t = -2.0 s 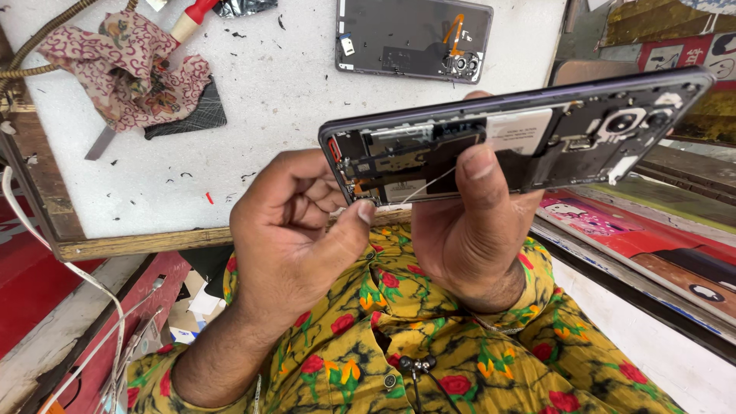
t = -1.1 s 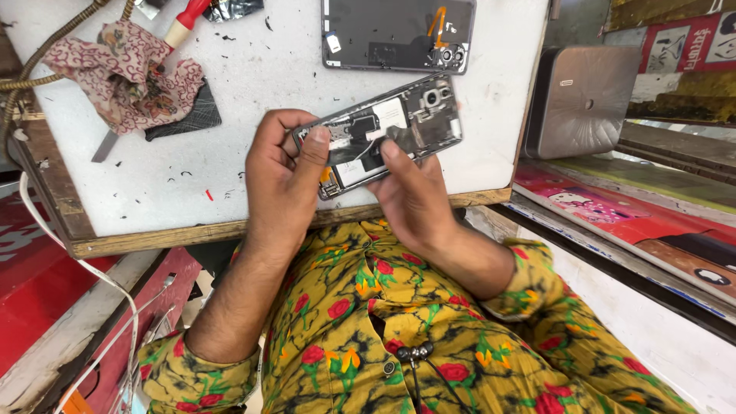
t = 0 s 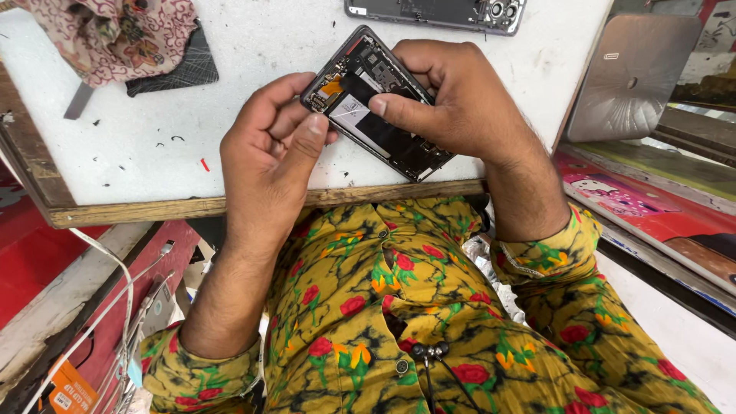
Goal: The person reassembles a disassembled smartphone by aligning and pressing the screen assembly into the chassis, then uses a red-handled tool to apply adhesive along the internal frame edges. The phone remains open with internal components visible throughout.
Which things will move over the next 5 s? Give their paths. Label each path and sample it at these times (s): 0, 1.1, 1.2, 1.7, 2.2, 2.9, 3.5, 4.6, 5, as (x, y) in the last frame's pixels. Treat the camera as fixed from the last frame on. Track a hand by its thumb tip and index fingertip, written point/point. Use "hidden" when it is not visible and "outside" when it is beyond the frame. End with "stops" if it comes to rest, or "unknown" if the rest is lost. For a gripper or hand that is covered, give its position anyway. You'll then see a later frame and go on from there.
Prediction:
opened smartphone chassis with exposed components: (379, 106) (385, 117) (418, 143) (470, 199) (399, 127) (390, 118) (393, 110) (402, 114) (404, 112)
left hand: (319, 117)/(310, 80) (338, 120)/(336, 99) (366, 134)/(365, 116) (429, 173)/(429, 166) (343, 110)/(340, 76) (309, 99)/(302, 81) (336, 99)/(332, 86) (339, 97)/(330, 94) (344, 84)/(337, 78)
right hand: (378, 107)/(379, 94) (390, 120)/(399, 110) (411, 137)/(419, 132) (458, 183)/(456, 179) (381, 115)/(387, 110) (373, 125)/(374, 92) (386, 107)/(376, 86) (412, 69)/(389, 70) (406, 75)/(390, 71)

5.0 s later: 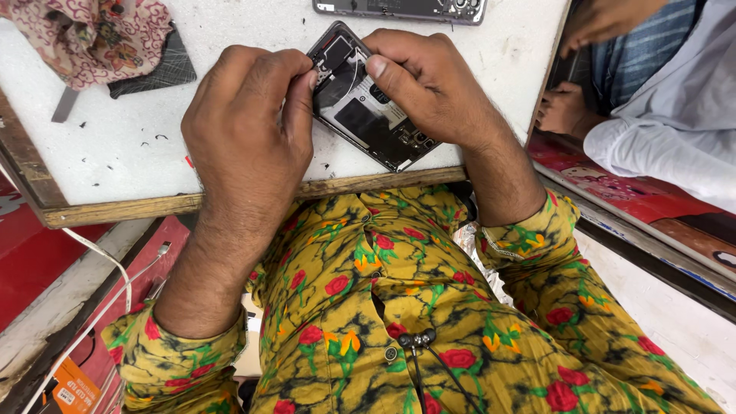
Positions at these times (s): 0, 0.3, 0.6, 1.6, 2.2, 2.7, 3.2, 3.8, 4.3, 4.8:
opened smartphone chassis with exposed components: (370, 100) (368, 100) (371, 107) (366, 109) (367, 109) (370, 114) (367, 190) (373, 210) (377, 204) (387, 199)
left hand: (308, 75)/(299, 69) (309, 74)/(296, 58) (319, 97)/(308, 68) (317, 114)/(316, 84) (321, 117)/(318, 83) (325, 136)/(319, 84) (323, 177)/(330, 147) (343, 189)/(343, 169) (352, 181)/(345, 167) (365, 194)/(344, 161)
right hand: (372, 65)/(358, 62) (374, 63)/(366, 74) (372, 56)/(390, 81) (367, 70)/(361, 64) (362, 78)/(360, 66) (352, 95)/(354, 72) (354, 161)/(343, 133) (377, 187)/(370, 165) (393, 172)/(373, 163) (409, 181)/(378, 176)

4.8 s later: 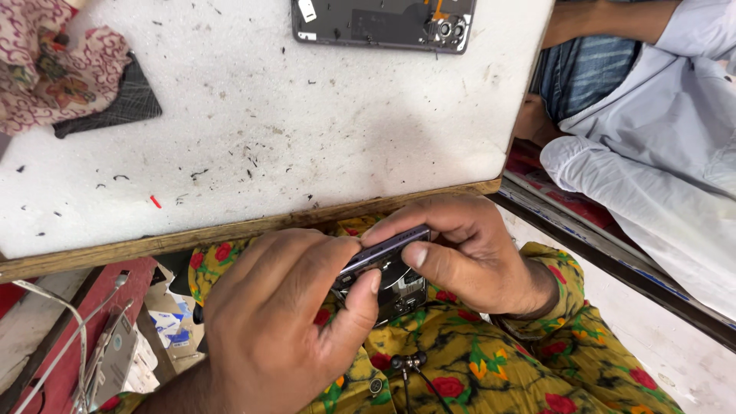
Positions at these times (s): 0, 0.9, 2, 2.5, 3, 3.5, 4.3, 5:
left hand: (368, 272)/(348, 242) (367, 267)/(353, 237) (357, 264)/(352, 237) (364, 261)/(359, 229) (364, 253)/(360, 234) (353, 261)/(365, 232) (341, 268)/(353, 215) (384, 279)/(379, 263)
right hand: (412, 250)/(377, 239) (406, 242)/(366, 219) (412, 246)/(374, 216) (396, 242)/(375, 213) (396, 242)/(378, 213) (393, 241)/(383, 218) (435, 242)/(393, 197) (421, 247)/(389, 208)

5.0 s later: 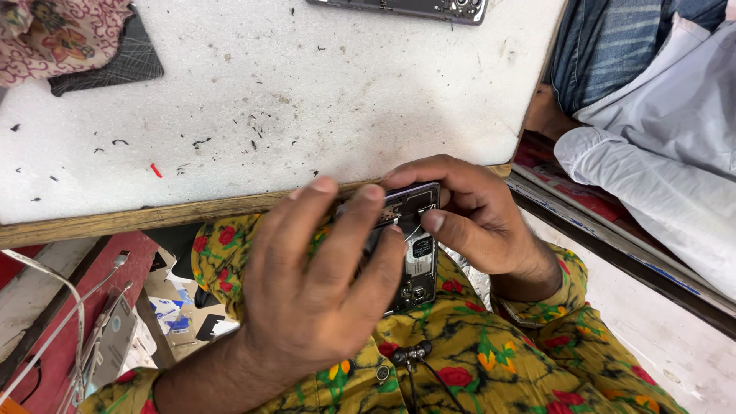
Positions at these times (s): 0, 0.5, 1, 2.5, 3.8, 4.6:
left hand: (393, 246)/(388, 228) (375, 233)/(372, 212) (358, 250)/(333, 185) (364, 233)/(367, 196) (365, 223)/(361, 199) (364, 242)/(359, 207)
right hand: (429, 218)/(397, 179) (421, 231)/(401, 173) (413, 233)/(404, 181) (392, 225)/(414, 186) (437, 220)/(408, 190) (432, 230)/(408, 202)

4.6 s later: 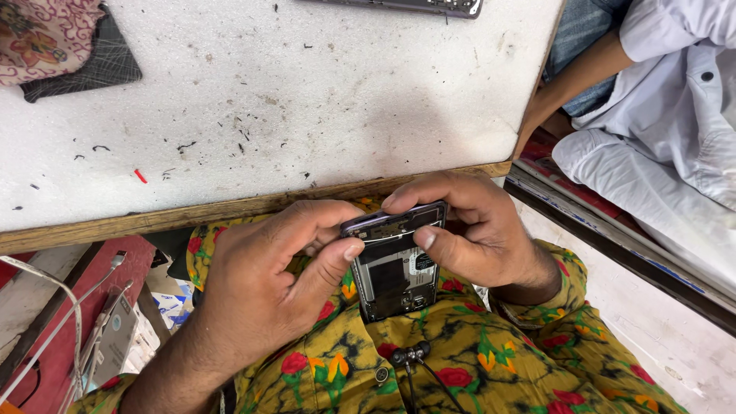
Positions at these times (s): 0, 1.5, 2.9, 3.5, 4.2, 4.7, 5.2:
opened smartphone chassis with exposed components: (394, 262) (398, 257) (396, 259) (397, 255) (404, 265) (371, 185) (332, 241)
left hand: (356, 247)/(351, 212) (367, 233)/(367, 206) (374, 267)/(390, 245) (381, 265)/(376, 233) (392, 223)/(386, 194) (329, 87)/(312, 81) (332, 188)/(317, 145)
right hand: (427, 233)/(402, 204) (439, 194)/(400, 184) (410, 247)/(419, 210) (410, 264)/(421, 246) (417, 251)/(423, 210) (366, 142)/(338, 45) (354, 162)/(311, 127)

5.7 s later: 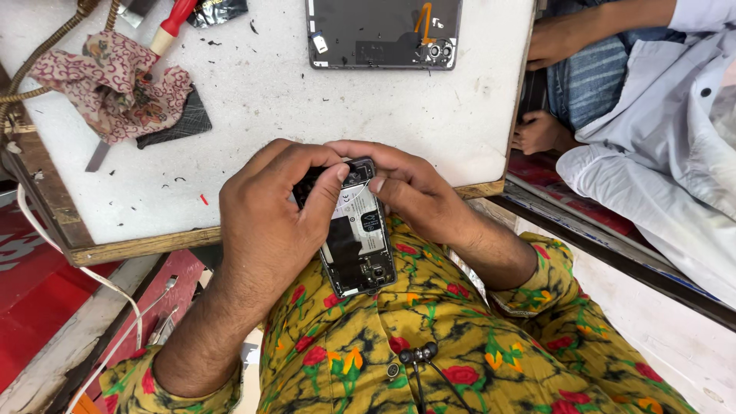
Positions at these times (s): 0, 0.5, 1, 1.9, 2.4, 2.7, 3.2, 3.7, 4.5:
left hand: (339, 167)/(330, 159) (334, 168)/(328, 160) (332, 194)/(311, 158) (324, 194)/(312, 188) (328, 196)/(312, 196) (325, 196)/(309, 199) (324, 201)/(307, 200) (324, 200)/(309, 199) (318, 206)/(319, 173)
right hand: (375, 180)/(338, 147) (366, 188)/(341, 157) (365, 184)/(342, 156) (374, 183)/(341, 158) (368, 187)/(343, 158) (364, 189)/(343, 160) (357, 190)/(347, 164) (351, 193)/(354, 165) (346, 196)/(363, 162)

